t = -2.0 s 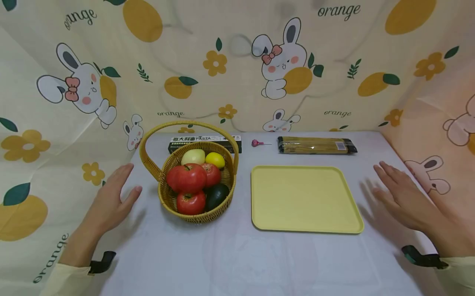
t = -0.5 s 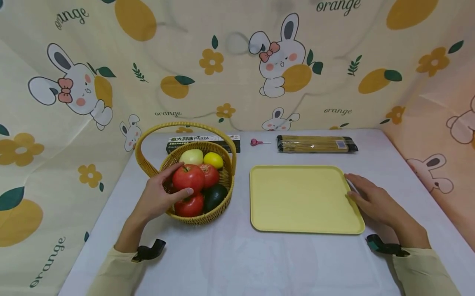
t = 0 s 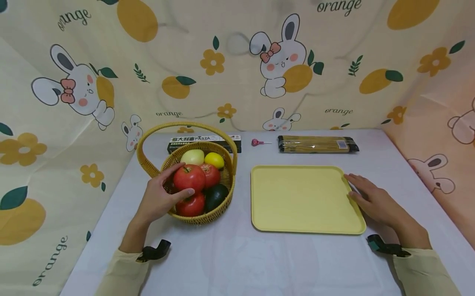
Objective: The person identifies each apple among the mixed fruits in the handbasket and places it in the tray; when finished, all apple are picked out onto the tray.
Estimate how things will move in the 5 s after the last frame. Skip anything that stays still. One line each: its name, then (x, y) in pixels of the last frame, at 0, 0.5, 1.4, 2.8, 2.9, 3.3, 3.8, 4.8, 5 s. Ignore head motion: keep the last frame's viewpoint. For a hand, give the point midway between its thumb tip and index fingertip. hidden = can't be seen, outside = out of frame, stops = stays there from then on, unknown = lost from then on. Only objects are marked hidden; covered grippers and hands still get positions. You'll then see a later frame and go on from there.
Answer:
red apple: (189, 179) (213, 179) (317, 179) (328, 179) stops
left hand: (194, 176) (219, 177) (325, 179) (329, 178) (329, 181) (289, 192) (216, 190) (189, 179) (189, 181)

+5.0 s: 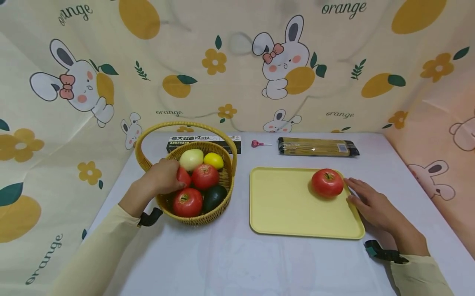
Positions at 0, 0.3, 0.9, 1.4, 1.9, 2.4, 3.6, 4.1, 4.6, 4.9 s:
red apple: (180, 178) (180, 178) (183, 170) (216, 186) (263, 189) (297, 171) (297, 183) stops
left hand: (188, 181) (187, 181) (193, 169) (221, 182) (268, 184) (301, 167) (302, 180) (299, 181) (300, 178) (258, 184)

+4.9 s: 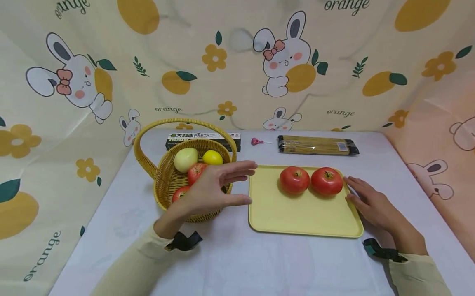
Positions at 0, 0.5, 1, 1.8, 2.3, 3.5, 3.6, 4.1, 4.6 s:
red apple: (183, 197) (183, 197) (188, 200) (186, 194) (209, 190) (317, 208) (320, 209) (331, 211) (332, 214)
left hand: (258, 183) (190, 190) (192, 197) (195, 192) (217, 188) (324, 206) (328, 206) (341, 208) (342, 211)

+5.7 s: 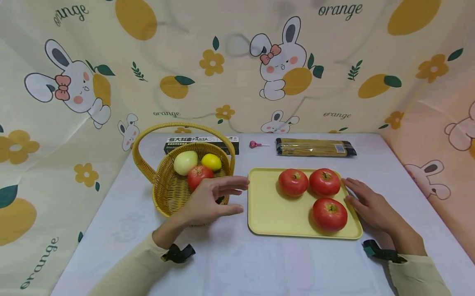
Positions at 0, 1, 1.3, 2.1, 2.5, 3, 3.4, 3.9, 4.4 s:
red apple: (200, 178) (200, 178) (200, 179) (200, 180) (198, 181) (199, 176) (202, 175) (236, 191) (276, 204)
left hand: (250, 195) (201, 169) (202, 173) (206, 180) (206, 179) (207, 176) (210, 175) (243, 190) (284, 202)

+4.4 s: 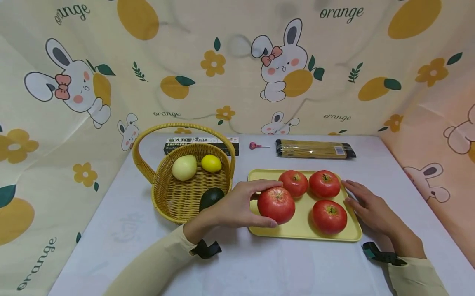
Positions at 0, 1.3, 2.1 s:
red apple: (276, 206) (296, 214) (294, 214)
left hand: (284, 203) (305, 212) (247, 191)
right hand: (346, 190) (346, 190) (361, 181)

